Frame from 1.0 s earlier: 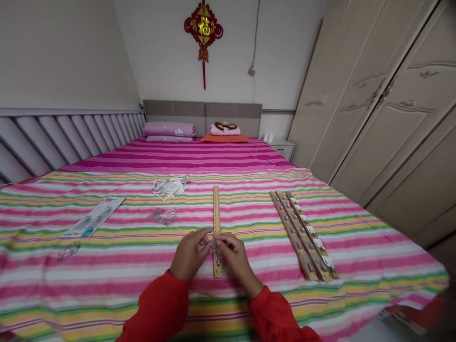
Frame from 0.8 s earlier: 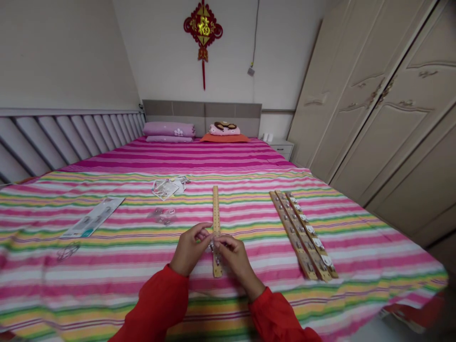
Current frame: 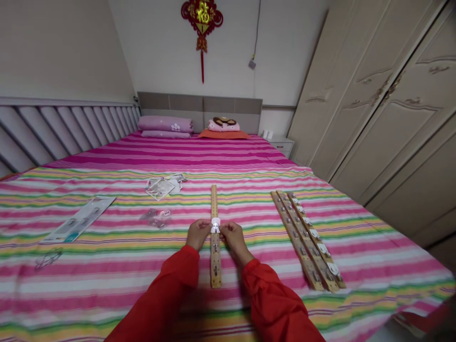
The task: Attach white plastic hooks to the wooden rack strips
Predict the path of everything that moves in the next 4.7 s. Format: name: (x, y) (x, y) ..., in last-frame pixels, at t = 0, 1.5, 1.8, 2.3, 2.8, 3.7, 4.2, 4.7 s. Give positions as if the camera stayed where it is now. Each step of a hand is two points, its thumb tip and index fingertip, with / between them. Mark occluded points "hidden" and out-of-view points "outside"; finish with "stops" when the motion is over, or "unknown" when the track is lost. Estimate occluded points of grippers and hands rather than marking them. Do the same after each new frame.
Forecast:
wooden rack strip: (215, 237) (215, 237) (215, 237) (215, 237) (215, 237) (213, 237) (214, 239) (210, 249)
clear adhesive hook: (215, 225) (215, 229) (215, 229) (213, 239) stops
clear adhesive hook: hidden hidden hidden hidden (157, 226) (172, 240) (173, 243) (175, 247)
left hand: (215, 223)/(211, 224) (214, 222)/(208, 229) (215, 222)/(207, 230) (214, 217)/(208, 229) (160, 226)/(159, 225) (177, 248)/(172, 250) (176, 254)/(171, 256) (178, 257)/(172, 259)
right hand: (219, 226)/(220, 228) (217, 230)/(221, 228) (217, 231)/(221, 228) (219, 233)/(220, 229) (220, 228)/(222, 230) (205, 273)/(227, 244) (215, 282)/(227, 249) (210, 273)/(205, 262)

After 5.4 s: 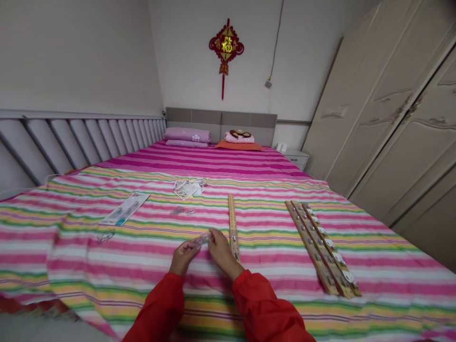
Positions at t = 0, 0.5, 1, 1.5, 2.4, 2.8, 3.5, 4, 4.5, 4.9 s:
clear adhesive hook: (203, 239) (209, 236) (218, 238) (235, 235) (239, 228) (240, 218) (235, 220) (235, 224) stops
left hand: (201, 246)/(195, 248) (201, 240)/(198, 237) (217, 230)/(216, 237) (228, 231)/(230, 234) (240, 224)/(237, 224) (238, 217)/(234, 218) (232, 223)/(230, 223) (231, 224)/(230, 223) (234, 224)/(234, 221) (235, 225)/(234, 221)
right hand: (212, 243)/(204, 232) (210, 236)/(206, 231) (221, 241)/(221, 235) (237, 234)/(237, 239) (241, 227)/(240, 226) (242, 220)/(243, 223) (237, 224)/(240, 226) (236, 225)/(239, 227) (236, 225)/(234, 219) (236, 226)/(230, 223)

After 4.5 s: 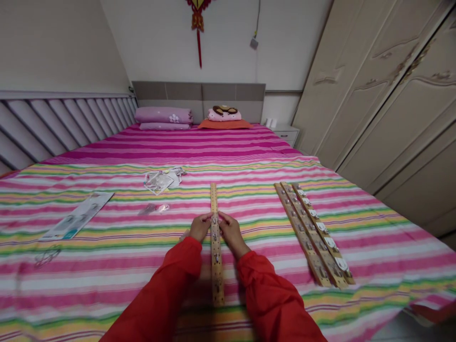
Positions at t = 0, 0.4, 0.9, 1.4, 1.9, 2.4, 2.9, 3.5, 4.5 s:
clear adhesive hook: (185, 236) (185, 236) (183, 238) (182, 240) (191, 240) (210, 248) (213, 244) (211, 218) (214, 207)
left hand: (215, 219)/(216, 214) (217, 220)/(216, 214) (207, 216)/(205, 207) (185, 242)/(180, 236) (183, 248)/(187, 246) (198, 254)/(204, 253) (199, 241)/(201, 237) (209, 217)/(208, 218) (211, 207)/(210, 208)
right hand: (217, 221)/(215, 213) (218, 221)/(211, 217) (221, 223)/(220, 215) (228, 232)/(227, 231) (230, 233)/(228, 236) (217, 243)/(215, 241) (220, 239)/(221, 229) (219, 213)/(218, 214) (217, 205)/(217, 206)

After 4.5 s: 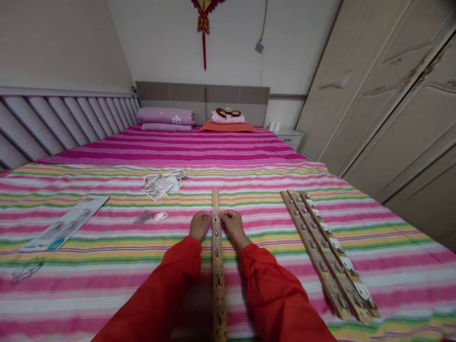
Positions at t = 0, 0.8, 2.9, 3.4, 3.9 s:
clear adhesive hook: (216, 217) (216, 217) (216, 241) stops
clear adhesive hook: (161, 216) (161, 216) (157, 218) (192, 234) (214, 254)
left hand: (213, 216)/(212, 217) (216, 216)/(216, 210) (162, 219)/(162, 221) (191, 243)/(195, 243) (204, 257)/(210, 261)
right hand: (219, 214)/(220, 215) (219, 216)/(214, 211) (222, 238)/(222, 233) (226, 237)/(225, 241) (219, 249)/(220, 254)

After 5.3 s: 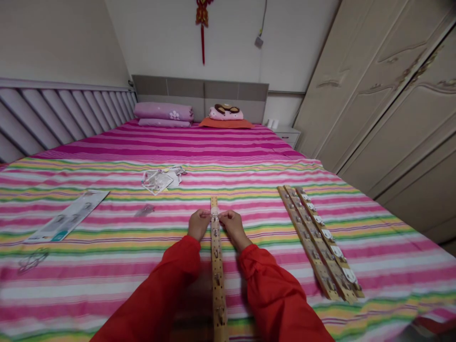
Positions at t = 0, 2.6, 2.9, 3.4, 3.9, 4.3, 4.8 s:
clear adhesive hook: (145, 210) (137, 217) (143, 221) (146, 225) (172, 229) (183, 232) (196, 230)
left hand: (214, 215)/(211, 214) (133, 216)/(133, 217) (138, 225)/(139, 222) (139, 232)/(142, 227) (158, 237)/(161, 231) (145, 230)/(145, 226) (153, 234)/(157, 227)
right hand: (219, 215)/(221, 217) (222, 214)/(219, 210) (221, 214)/(219, 210) (222, 214)/(220, 212) (173, 236)/(176, 229) (178, 232)/(182, 238) (196, 234)/(195, 238)

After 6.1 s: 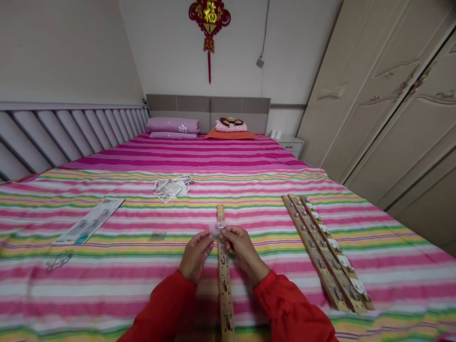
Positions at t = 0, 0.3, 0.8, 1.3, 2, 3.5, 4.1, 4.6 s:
clear adhesive hook: (216, 230) (214, 226) (219, 211) stops
left hand: (216, 235)/(212, 233) (213, 224)/(210, 225) (220, 208)/(214, 207) (219, 208)/(216, 207) (218, 211)/(217, 208) (214, 220)/(212, 216) (207, 274)/(202, 258) outside/(192, 317)
right hand: (220, 229)/(221, 236) (220, 231)/(220, 228) (223, 211)/(224, 212) (224, 210)/(224, 211) (224, 211)/(224, 212) (228, 220)/(228, 213) (251, 292)/(249, 269) outside/(289, 317)

